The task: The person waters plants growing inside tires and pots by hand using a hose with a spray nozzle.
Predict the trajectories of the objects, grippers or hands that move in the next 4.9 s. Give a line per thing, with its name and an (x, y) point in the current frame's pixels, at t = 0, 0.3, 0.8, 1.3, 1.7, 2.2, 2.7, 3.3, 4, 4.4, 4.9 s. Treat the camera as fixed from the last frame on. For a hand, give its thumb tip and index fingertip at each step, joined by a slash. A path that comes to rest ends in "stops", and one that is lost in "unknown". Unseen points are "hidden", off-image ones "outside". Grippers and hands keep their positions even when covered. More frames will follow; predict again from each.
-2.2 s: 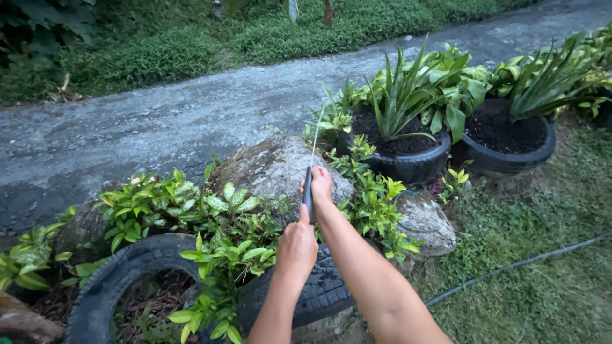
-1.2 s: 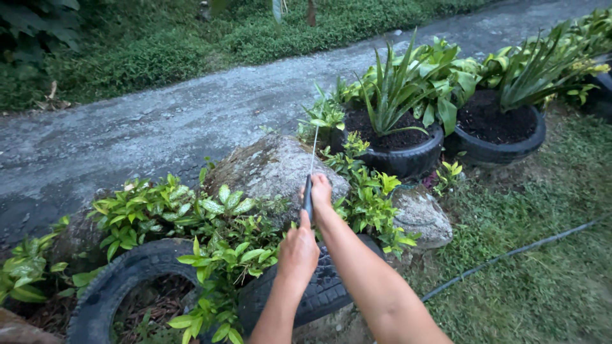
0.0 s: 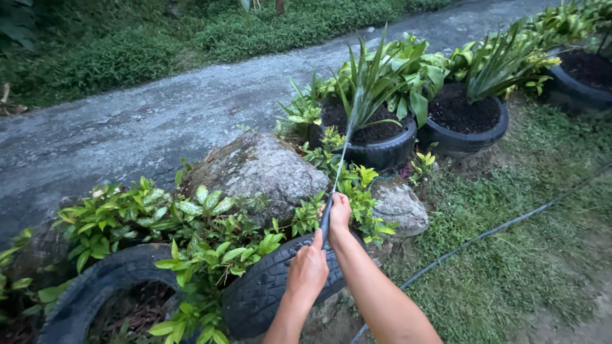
black garden hose with nozzle: (325, 219) (324, 224) (326, 224) (326, 222) (325, 218) (324, 214) (324, 213) (323, 208) (323, 202) stops
left hand: (323, 252)/(316, 230) (322, 256)/(316, 236) (324, 259)/(317, 237) (325, 258)/(316, 234) (324, 256)/(316, 232) (324, 252)/(314, 227) (323, 251)/(314, 226) (323, 248)/(314, 223) (323, 244)/(314, 217) (323, 241)/(314, 215) (322, 239)/(312, 213)
right hand: (336, 194)/(333, 196) (335, 199)/(332, 201) (335, 200)/(332, 202) (336, 196)/(333, 198) (334, 192)/(332, 194) (333, 188)/(331, 191) (333, 188)/(331, 190) (333, 181)/(331, 183) (333, 175)/(331, 177) (333, 172)/(331, 174) (333, 170)/(331, 171)

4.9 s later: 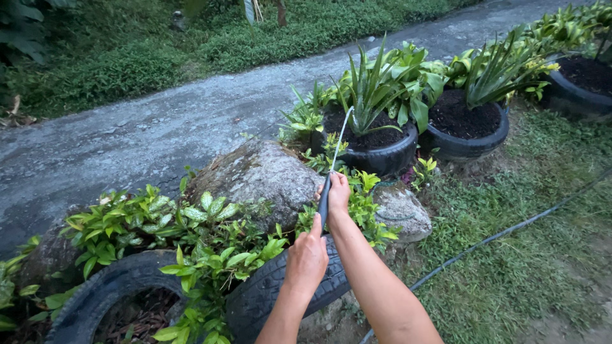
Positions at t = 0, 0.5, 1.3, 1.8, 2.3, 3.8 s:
right hand: (333, 173)/(331, 175) (334, 170)/(332, 172) (338, 173)/(336, 175) (339, 171)/(337, 173) (339, 170)/(336, 173) (333, 187)/(330, 189)

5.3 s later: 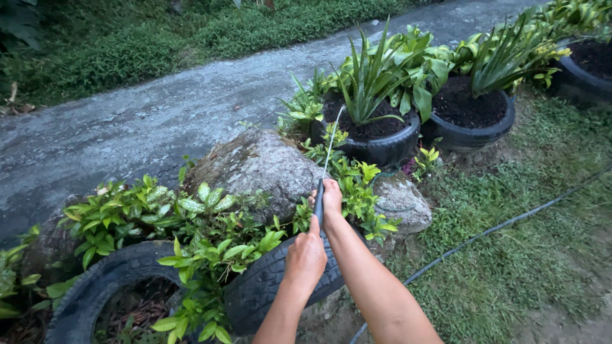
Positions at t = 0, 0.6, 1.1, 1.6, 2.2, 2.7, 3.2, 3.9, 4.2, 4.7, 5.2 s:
black garden hose with nozzle: (318, 204) (318, 203) (326, 208) (340, 228) (335, 245) (348, 236) (361, 217) (377, 182) (374, 182) (371, 178) (372, 184)
left hand: (316, 239)/(310, 217) (316, 240)/(310, 217) (324, 244)/(317, 221) (341, 268)/(332, 241) (340, 290)/(333, 262) (354, 287)/(344, 254) (369, 261)/(358, 230) (392, 217)/(378, 194) (389, 216)/(375, 194) (384, 214)/(370, 192) (382, 217)/(371, 195)
right hand: (325, 179)/(324, 181) (325, 179)/(324, 181) (334, 182)/(333, 184) (349, 200)/(346, 202) (341, 211)/(337, 210) (351, 204)/(347, 203) (363, 185)/(359, 185) (375, 158)/(371, 159) (373, 160)/(369, 163) (371, 154)/(368, 157) (372, 162)/(368, 164)

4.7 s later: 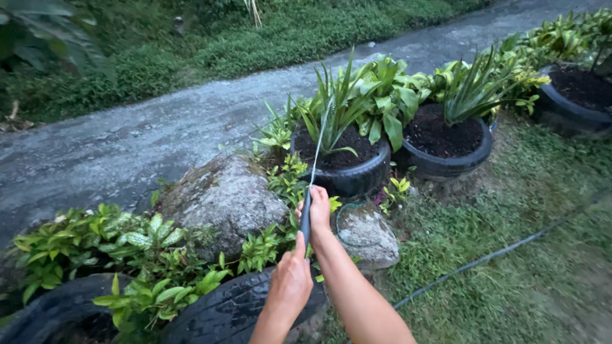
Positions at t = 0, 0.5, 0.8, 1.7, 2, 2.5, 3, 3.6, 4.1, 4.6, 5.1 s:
black garden hose with nozzle: (305, 217) (307, 223) (307, 227) (308, 236) (304, 237) (305, 237) (306, 237) (306, 231) (305, 227) stops
left hand: (306, 262)/(296, 236) (304, 266)/(297, 239) (305, 272)/(296, 243) (305, 281)/(296, 252) (299, 283)/(293, 251) (301, 282)/(294, 253) (299, 287)/(293, 253) (300, 279)/(295, 248) (297, 281)/(294, 244) (301, 283)/(300, 242) (302, 281)/(297, 238)
right hand: (313, 188)/(310, 190) (316, 195)/(313, 197) (315, 201)/(312, 202) (317, 207)/(313, 209) (314, 207)/(311, 210) (314, 206)/(312, 208) (314, 208)/(312, 211) (315, 204)/(313, 208) (314, 200)/(312, 203) stops

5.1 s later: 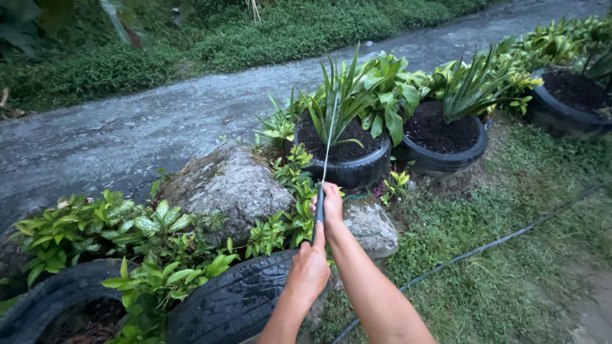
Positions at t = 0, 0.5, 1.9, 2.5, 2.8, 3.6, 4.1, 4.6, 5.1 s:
black garden hose with nozzle: (319, 209) (321, 213) (337, 220) (339, 224) (341, 228) (336, 218) (328, 214) (318, 215) (315, 216)
left hand: (318, 258)/(314, 219) (318, 261)/(315, 223) (329, 265)/(330, 233) (332, 267)/(331, 236) (333, 268)/(334, 240) (331, 263)/(329, 232) (326, 260)/(320, 229) (318, 258)/(313, 227) (316, 252)/(310, 224)
right hand: (326, 185)/(324, 188) (329, 190)/(326, 192) (347, 196)/(344, 197) (351, 201)/(349, 202) (353, 206)/(351, 207) (349, 194)/(347, 196) (338, 187)/(335, 188) (327, 190)/(325, 191) (321, 193)/(319, 196)

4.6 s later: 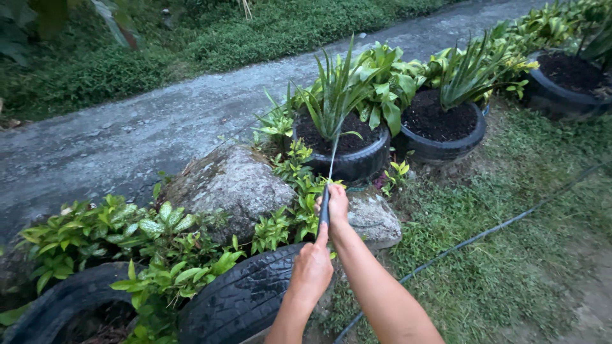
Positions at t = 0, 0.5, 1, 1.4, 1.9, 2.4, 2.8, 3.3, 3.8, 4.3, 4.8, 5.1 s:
black garden hose with nozzle: (324, 209) (321, 210) (321, 210) (322, 213) (325, 215) (324, 207) (325, 211) (328, 210) (328, 210) (331, 208) (331, 213) (332, 221)
left hand: (327, 251)/(321, 221) (325, 246)/(317, 219) (323, 246)/(317, 216) (326, 248)/(319, 217) (330, 248)/(321, 219) (329, 243)/(321, 211) (328, 245)/(321, 214) (329, 246)/(323, 213) (333, 249)/(326, 213) (336, 247)/(327, 213) (340, 251)/(328, 220) (340, 254)/(328, 227)
right hand: (331, 184)/(329, 186) (325, 188)/(323, 191) (325, 190)/(323, 192) (324, 194)/(322, 198) (327, 195)/(323, 201) (327, 188)/(324, 195) (328, 191)/(325, 195) (331, 192)/(329, 196) (332, 191)/(330, 194) (335, 188)/(332, 190) (334, 194)/(331, 197) (333, 200)/(331, 202)

